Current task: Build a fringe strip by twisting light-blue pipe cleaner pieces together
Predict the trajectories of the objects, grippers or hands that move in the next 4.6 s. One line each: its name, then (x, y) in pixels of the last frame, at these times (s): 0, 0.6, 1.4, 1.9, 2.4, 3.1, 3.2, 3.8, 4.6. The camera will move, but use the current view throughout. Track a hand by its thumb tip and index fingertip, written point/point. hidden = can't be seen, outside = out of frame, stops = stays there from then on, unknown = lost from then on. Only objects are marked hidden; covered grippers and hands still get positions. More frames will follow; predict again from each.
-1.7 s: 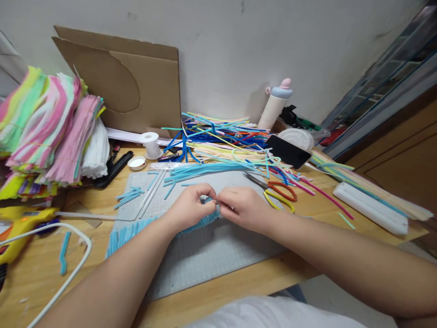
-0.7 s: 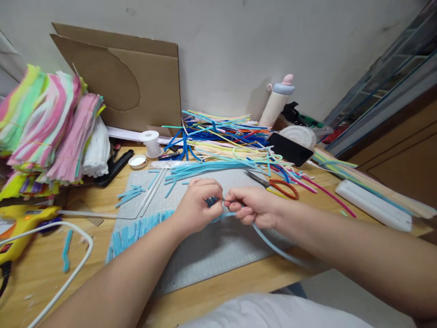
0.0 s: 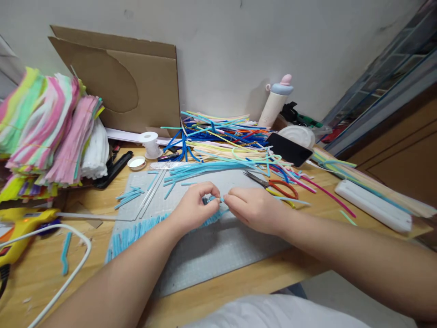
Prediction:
right hand: (231, 205)/(232, 210) (229, 208)/(230, 210) (226, 203)/(231, 208) (231, 207)/(229, 208) (227, 202)/(235, 203) (233, 208)/(229, 209) (231, 208)/(229, 211) (225, 198)/(227, 199) (234, 202)/(228, 203)

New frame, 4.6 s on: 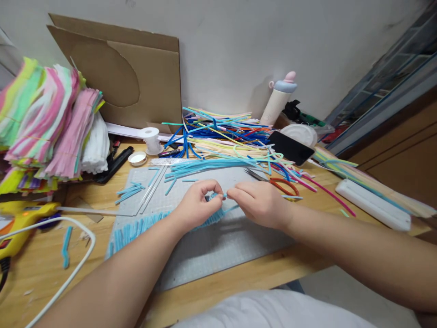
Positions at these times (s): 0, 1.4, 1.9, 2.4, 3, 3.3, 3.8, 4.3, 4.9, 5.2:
light-blue pipe cleaner fringe strip: (158, 220) (157, 223) (156, 221) (155, 221) (155, 222) (168, 221) (177, 233) (190, 237) (188, 235) (186, 234)
left hand: (221, 197)/(221, 202) (209, 213)/(218, 200) (210, 212)/(221, 196) (208, 213)/(219, 199) (204, 224)/(210, 193) (164, 237)/(160, 208) (153, 240)/(164, 243) (213, 218)/(210, 212) (223, 213)/(222, 218) (218, 205)/(217, 208)
right hand: (235, 199)/(229, 200) (224, 214)/(214, 209) (228, 223)/(218, 210) (226, 223)/(218, 216) (224, 206)/(218, 199) (217, 215)/(212, 200) (242, 216)/(230, 217) (239, 221)/(235, 220) (264, 177)/(247, 166) (241, 198)/(230, 186)

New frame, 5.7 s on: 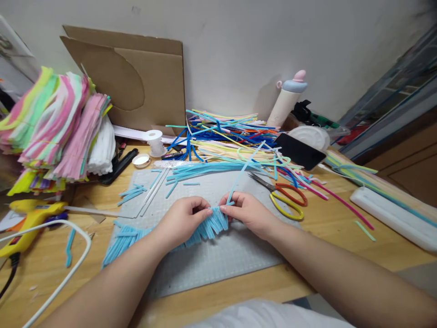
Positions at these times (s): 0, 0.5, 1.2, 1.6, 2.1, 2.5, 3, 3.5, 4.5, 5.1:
left hand: (213, 211)/(212, 217) (215, 211)/(214, 219) (212, 203)/(210, 205) (216, 211)/(213, 213) (212, 204)/(210, 204) (212, 203)/(210, 202) (213, 200)/(208, 201) (215, 206)/(211, 205) stops
right hand: (218, 209)/(221, 207) (218, 210)/(221, 210) (219, 211)/(215, 209) (222, 213)/(220, 220) (220, 212)/(216, 215) (219, 212)/(214, 214) (220, 210)/(222, 218) (217, 212)/(216, 214) (216, 211)/(218, 217) (215, 209)/(218, 210)

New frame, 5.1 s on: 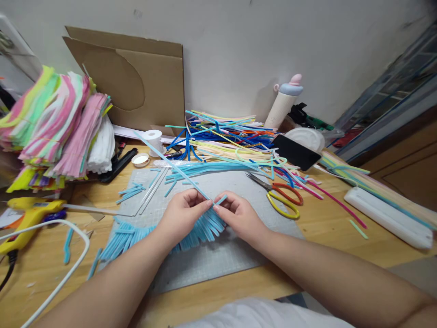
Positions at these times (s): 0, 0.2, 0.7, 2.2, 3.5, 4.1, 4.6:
light-blue pipe cleaner fringe strip: (178, 245) (178, 245) (180, 245) (171, 244) (171, 241) stops
left hand: (215, 202)/(209, 206) (215, 203)/(209, 207) (216, 205)/(211, 209) (215, 203)/(208, 204) (212, 201)/(208, 206) (209, 196)/(204, 200) (209, 191)/(202, 197)
right hand: (214, 207)/(216, 208) (213, 206)/(216, 210) (215, 209)/(219, 212) (212, 205)/(215, 205) (213, 206)/(214, 210) (211, 211)/(216, 214) (223, 206)/(223, 206)

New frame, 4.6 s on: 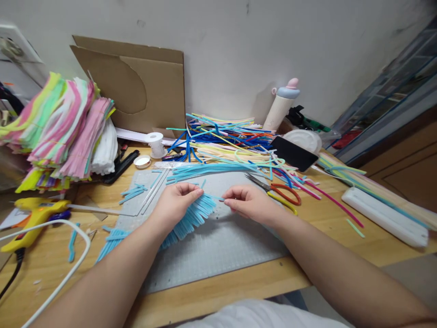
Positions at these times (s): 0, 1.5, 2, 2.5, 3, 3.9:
left hand: (208, 191)/(202, 197) (207, 193)/(201, 201) (206, 193)/(200, 200) (205, 191)/(198, 198) (210, 203)/(204, 206) (207, 196)/(202, 200)
right hand: (222, 205)/(222, 206) (212, 216)/(217, 214) (212, 216)/(217, 213) (226, 213)/(227, 211) (214, 211)/(218, 225) (212, 212)/(214, 223)

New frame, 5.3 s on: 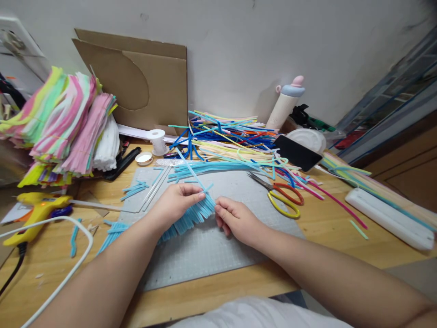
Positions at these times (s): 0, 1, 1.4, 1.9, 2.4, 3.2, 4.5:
light-blue pipe cleaner fringe strip: (169, 231) (171, 239) (172, 239) (171, 240) (171, 241) (174, 241) (168, 238)
left hand: (208, 195)/(206, 197) (216, 210)/(212, 216) (216, 209)/(211, 212) (216, 208)/(210, 204) (217, 205)/(213, 205) (217, 204)/(214, 206) (211, 200)/(205, 203)
right hand: (214, 208)/(218, 220) (215, 206)/(216, 208) (214, 208)/(216, 208) (214, 210)/(214, 208) (214, 210)/(214, 209) (215, 208)/(216, 208) (212, 214)/(216, 216)

